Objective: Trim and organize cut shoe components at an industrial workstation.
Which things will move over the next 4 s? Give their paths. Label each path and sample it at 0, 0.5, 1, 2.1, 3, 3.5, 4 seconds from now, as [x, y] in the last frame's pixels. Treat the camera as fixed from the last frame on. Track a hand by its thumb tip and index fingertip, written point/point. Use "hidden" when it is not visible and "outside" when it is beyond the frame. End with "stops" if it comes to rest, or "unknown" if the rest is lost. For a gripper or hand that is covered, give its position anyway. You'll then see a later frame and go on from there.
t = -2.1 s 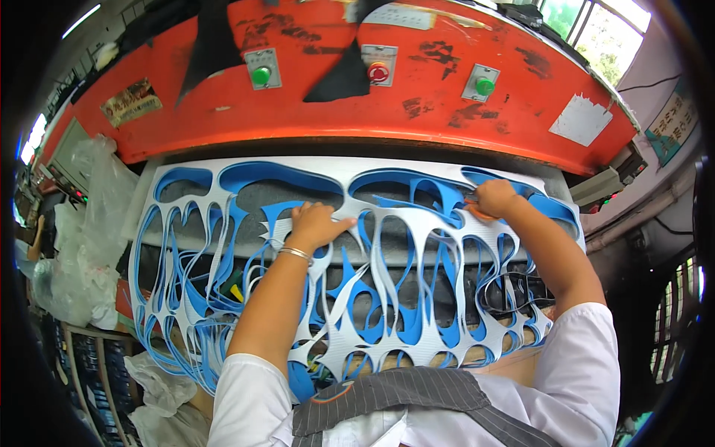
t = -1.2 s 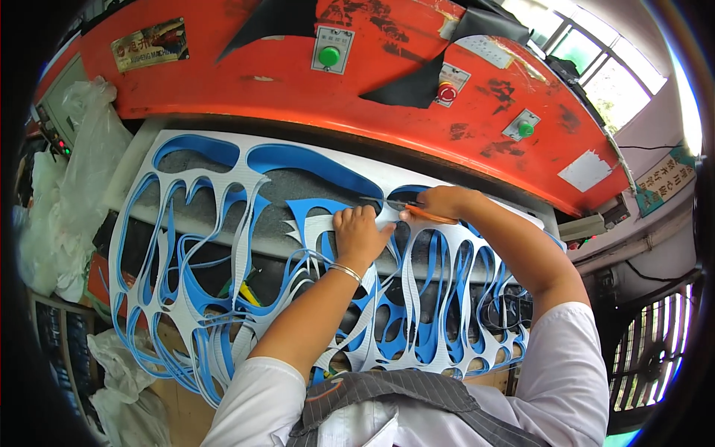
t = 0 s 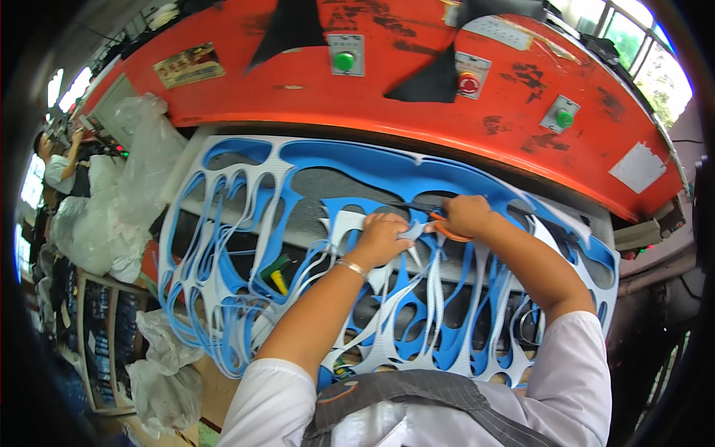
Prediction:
orange-handled scissors: [438, 223] [439, 181] [308, 173] [317, 202] [239, 179] [198, 192] [199, 210]
blue and white perforated scrap sheets: [374, 285] [324, 276] [295, 272] [307, 273] [255, 269] [209, 259] [225, 277]
long blue and white foam strip: [391, 165] [391, 165] [391, 165] [391, 165] [331, 158] [269, 178] [272, 179]
left hand: [411, 245]/[406, 232] [276, 170]/[266, 163] [280, 195]/[277, 186] [272, 218]/[272, 218] [204, 170]/[208, 172] [177, 188]/[181, 196] [180, 202]/[185, 210]
right hand: [427, 231]/[453, 215] [414, 193]/[435, 182] [286, 173]/[326, 184] [298, 211]/[341, 202] [210, 177]/[253, 180] [178, 199]/[215, 202] [181, 212]/[218, 220]

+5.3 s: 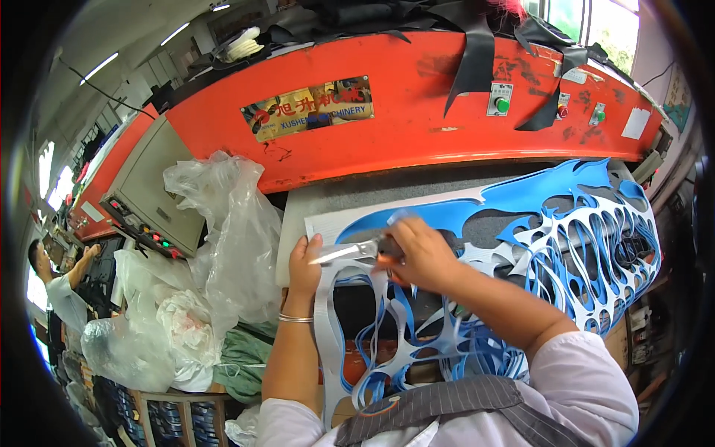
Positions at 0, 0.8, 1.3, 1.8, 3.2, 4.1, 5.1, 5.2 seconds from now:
orange-handled scissors: [366, 251] [341, 215] [346, 275] [404, 309] [361, 295] [349, 279] [603, 66] [597, 60]
blue and white perforated scrap sheets: [492, 291] [501, 294] [511, 287] [508, 284] [551, 280] [577, 283] [559, 259] [559, 259]
long blue and white foam strip: [480, 201] [476, 202] [479, 223] [487, 204] [495, 213] [513, 198] [487, 188] [490, 189]
left hand: [319, 239]/[325, 236] [346, 237]/[343, 229] [316, 306]/[333, 280] [321, 238]/[320, 251] [316, 267]/[330, 273] [298, 272]/[309, 270] [386, 226]/[378, 240] [386, 214]/[379, 227]
right hand: [375, 267]/[391, 236] [350, 230]/[349, 208] [361, 272]/[352, 258] [393, 323]/[407, 328] [358, 306]/[372, 313] [349, 290]/[360, 296] [601, 69]/[608, 76] [594, 65]/[602, 72]

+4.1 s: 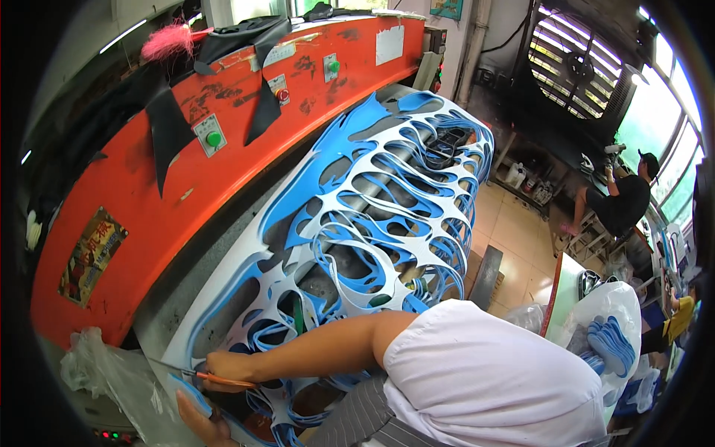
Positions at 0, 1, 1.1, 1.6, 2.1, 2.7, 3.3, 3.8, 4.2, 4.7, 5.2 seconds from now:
orange-handled scissors: [201, 375] [318, 20] [313, 18] hidden hidden hidden hidden hidden hidden hidden hidden
blue and white perforated scrap sheets: [363, 246] [359, 221] stops
long blue and white foam strip: [279, 207] [269, 207] [272, 206] [281, 215] [267, 228] [288, 214] [289, 214] [289, 210] [294, 207] [295, 195] [304, 178]
left hand: [175, 394]/[184, 385] [205, 308]/[214, 320] [200, 297]/[209, 309] [192, 349]/[184, 352] [201, 310]/[186, 311] [281, 247]/[270, 226] [298, 247]/[277, 231] [294, 239]/[269, 230] [308, 236]/[282, 217] [306, 237]/[281, 220] [296, 245]/[275, 221]
right hand: [207, 385]/[222, 381] [317, 24]/[328, 25] [311, 25]/[324, 25] [298, 14]/[299, 7] [289, 268]/[263, 251] [308, 178]/[308, 194] [324, 171]/[334, 167] [321, 172]/[329, 170] [322, 166]/[322, 162] [322, 165]/[322, 150] [442, 148]/[442, 143]

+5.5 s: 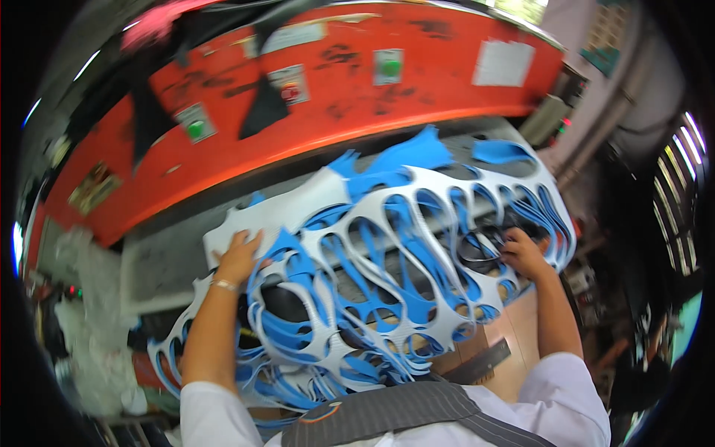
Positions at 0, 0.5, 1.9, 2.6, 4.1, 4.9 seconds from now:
blue and white perforated scrap sheets: [369, 285] [369, 285] [369, 285] [369, 285] [325, 303] [287, 348]
long blue and white foam strip: [296, 207] [271, 218] [258, 218] [258, 218] hidden [327, 229]
sole-shaped metal cutting die: [489, 242] [288, 206] [267, 223] [273, 234] hidden [263, 260]
left hand: [272, 265]/[260, 233] [274, 260]/[264, 241] [234, 263]/[215, 244] [237, 260]/[221, 245] [255, 338]/[246, 335] [226, 297]/[202, 269]
right hand: [503, 260]/[502, 250] [332, 234]/[324, 230] [321, 222]/[314, 186] [334, 214]/[340, 191] [382, 346]/[383, 303] [276, 280]/[263, 240]

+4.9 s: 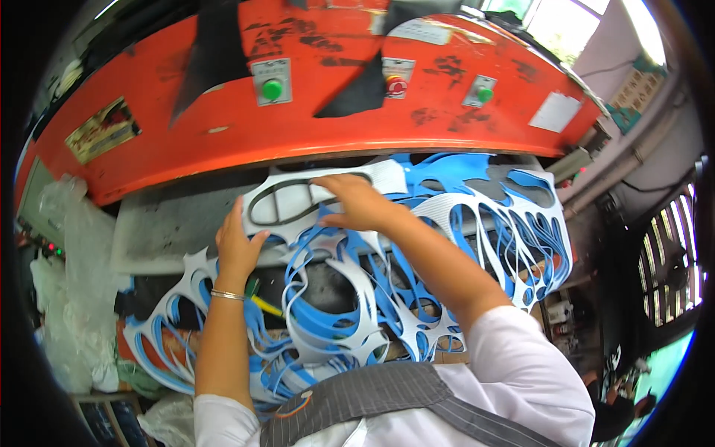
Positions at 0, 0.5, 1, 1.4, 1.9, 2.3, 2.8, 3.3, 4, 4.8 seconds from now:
long blue and white foam strip: [374, 181] [339, 187] [350, 174] [362, 162] [309, 183] [289, 199] [296, 197] [348, 168] [340, 157] [340, 157]
sole-shaped metal cutting die: [309, 198] [353, 141] [396, 163] [344, 160] [335, 159] [321, 180] [333, 188] [331, 191] [331, 189] [354, 173]
blue and white cut insole: hidden [303, 207] [315, 192] [300, 210] [275, 243] [278, 250] [290, 263] [254, 252] [232, 230] [291, 326]
blue and white cut insole: [304, 199] [351, 133] [342, 143] [336, 151] [328, 153] [313, 176] [336, 190] [336, 194] [335, 194] [326, 189]
left hand: [263, 229]/[240, 198] [273, 241]/[249, 219] [295, 215]/[278, 185] [281, 203]/[271, 189] [237, 206]/[243, 200] [269, 223]/[275, 220] [277, 211]/[268, 213] [260, 254]/[258, 255] [228, 208]/[231, 214] [272, 317]/[286, 308]
right hand: [325, 222]/[317, 181] [340, 166]/[366, 136] [383, 182]/[397, 157] [334, 179]/[348, 153] [328, 186]/[343, 159] [327, 211]/[333, 186] [284, 199]/[281, 182] [280, 210]/[279, 183] [282, 203]/[278, 182] [363, 210]/[373, 176]

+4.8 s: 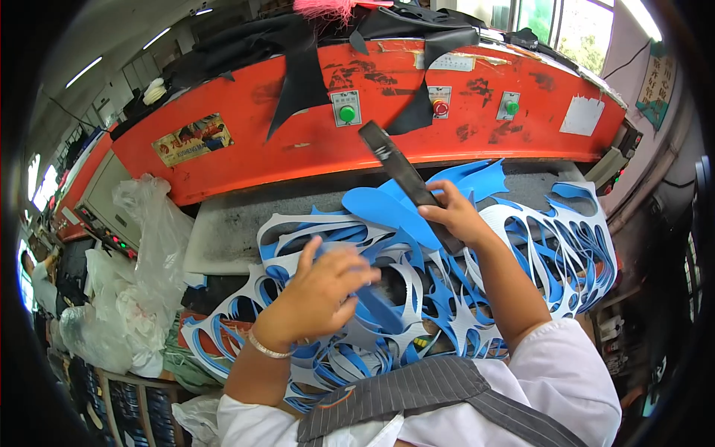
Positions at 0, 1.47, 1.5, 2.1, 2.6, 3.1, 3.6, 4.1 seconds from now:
blue and white perforated scrap sheets: [425, 296] [425, 296] [425, 296] [425, 296] [425, 296] [351, 339] [353, 372] [409, 271]
sole-shaped metal cutting die: [411, 187] [514, 118] [527, 103] [516, 37] hidden hidden hidden hidden
blue and white cut insole: [363, 293] [364, 239] [361, 240] [380, 224] [412, 207] outside outside hidden
blue and white cut insole: [391, 216] [391, 216] [391, 216] [402, 211] [425, 159] outside outside hidden
left hand: [344, 296]/[359, 284] [347, 225]/[367, 221] [338, 223]/[358, 218] [381, 218]/[370, 222] [443, 222]/[378, 206] outside outside [350, 396]/[309, 399]
right hand: [422, 212]/[427, 191] [498, 153]/[490, 165] [502, 132]/[505, 147] [516, 34]/[517, 29] [463, 175]/[419, 146] [419, 295]/[388, 297] [407, 376]/[375, 364] [564, 233]/[583, 212]

